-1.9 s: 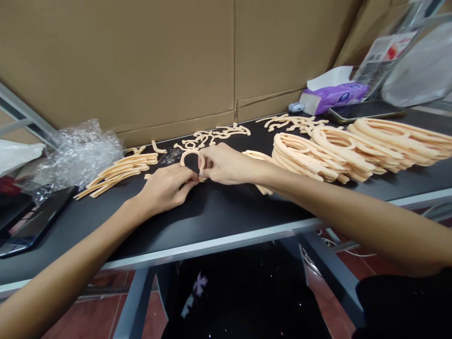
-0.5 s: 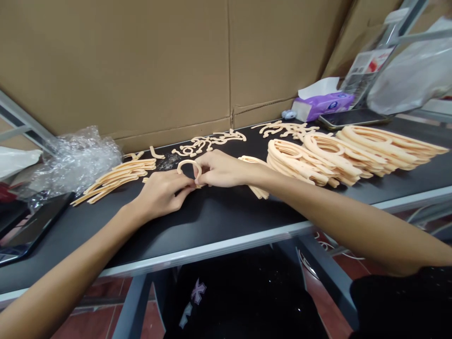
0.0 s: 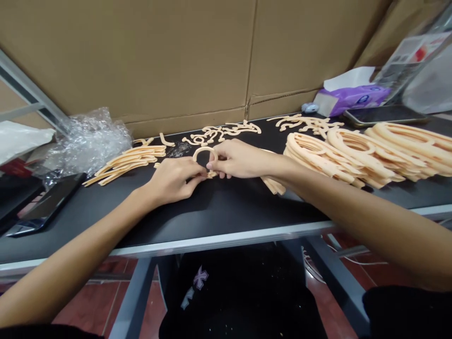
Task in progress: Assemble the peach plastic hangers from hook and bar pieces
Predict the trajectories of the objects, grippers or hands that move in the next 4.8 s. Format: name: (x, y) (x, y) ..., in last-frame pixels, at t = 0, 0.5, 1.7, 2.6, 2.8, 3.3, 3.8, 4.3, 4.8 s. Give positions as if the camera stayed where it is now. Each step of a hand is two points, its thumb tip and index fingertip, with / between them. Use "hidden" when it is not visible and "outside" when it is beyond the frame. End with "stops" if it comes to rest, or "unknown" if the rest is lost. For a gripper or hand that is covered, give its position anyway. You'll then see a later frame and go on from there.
peach hanger hook with attached arm: (210, 171) (207, 172) (200, 163) (190, 175) stops
peach curved hanger bar: hidden hidden hidden hidden hidden hidden (127, 158) (164, 139) (191, 152)
left hand: (201, 175)/(204, 179) (202, 174)/(203, 177) (196, 168)/(199, 164) (171, 154)/(179, 152) (127, 160)/(135, 154) (117, 166)/(130, 165) (124, 169)/(131, 166) (169, 140)/(172, 135) (176, 134)/(169, 125)
right hand: (209, 164)/(212, 172) (207, 165)/(210, 174) (219, 154)/(217, 159) (220, 161)/(220, 170) (221, 162)/(220, 170) (221, 162)/(220, 170) (220, 162)/(219, 170) (217, 159)/(219, 167) (198, 154)/(204, 165)

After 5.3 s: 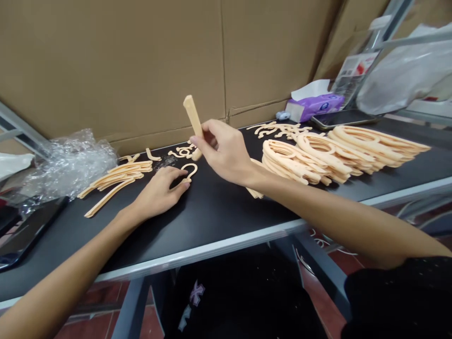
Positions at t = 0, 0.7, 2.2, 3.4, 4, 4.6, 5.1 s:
peach hanger hook with attached arm: (187, 178) (170, 161) (181, 183) stops
peach curved hanger bar: (196, 122) (203, 133) (204, 175) (199, 172) (201, 159) (203, 159) (201, 163)
left hand: (191, 182)/(189, 176) (177, 169)/(170, 163) (176, 179)/(178, 182) (173, 180)/(179, 181) (176, 175)/(178, 181) stops
right hand: (194, 136)/(194, 142) (197, 128)/(174, 128) (200, 171)/(192, 178) (188, 161)/(175, 163) (198, 162)/(188, 165) (199, 160)/(189, 168) (198, 163)/(187, 171)

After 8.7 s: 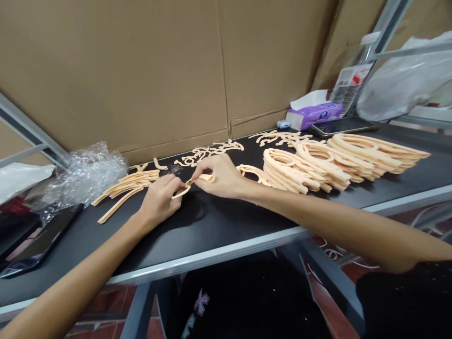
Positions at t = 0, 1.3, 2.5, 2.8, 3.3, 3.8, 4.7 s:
peach hanger hook with attached arm: (184, 189) (180, 187) (175, 169) (181, 181) stops
peach curved hanger bar: (201, 177) (202, 170) (198, 179) (201, 184) (201, 187) (200, 185) (196, 192)
left hand: (182, 186)/(182, 193) (184, 183)/(182, 189) (179, 175)/(175, 175) (179, 184)/(179, 186) stops
right hand: (200, 179)/(193, 184) (200, 176)/(195, 175) (209, 177)/(207, 180) (207, 179)/(205, 185) (207, 180)/(204, 187) (205, 171)/(214, 181) (202, 194)/(200, 198)

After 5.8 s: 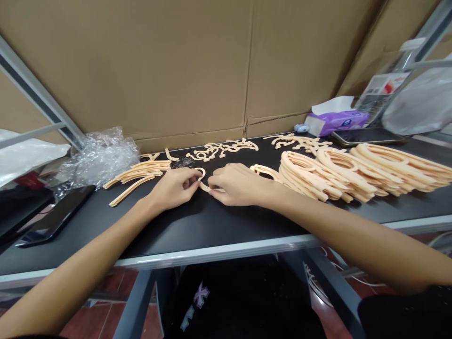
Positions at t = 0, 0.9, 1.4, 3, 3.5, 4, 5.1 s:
peach hanger hook with attached arm: (200, 181) (200, 180) (198, 178) (201, 180) (197, 182) (196, 178) (173, 181)
peach curved hanger bar: (210, 190) (210, 190) (210, 187) (225, 186) (223, 185) (227, 185) (209, 183)
small peach plastic clip piece: hidden hidden hidden hidden hidden (277, 144) (229, 139)
left hand: (198, 181)/(202, 180) (197, 181)/(201, 181) (195, 182)/(199, 183) (199, 183)/(201, 185) (178, 170)/(182, 168) (226, 188)/(227, 182) (210, 183)/(213, 184)

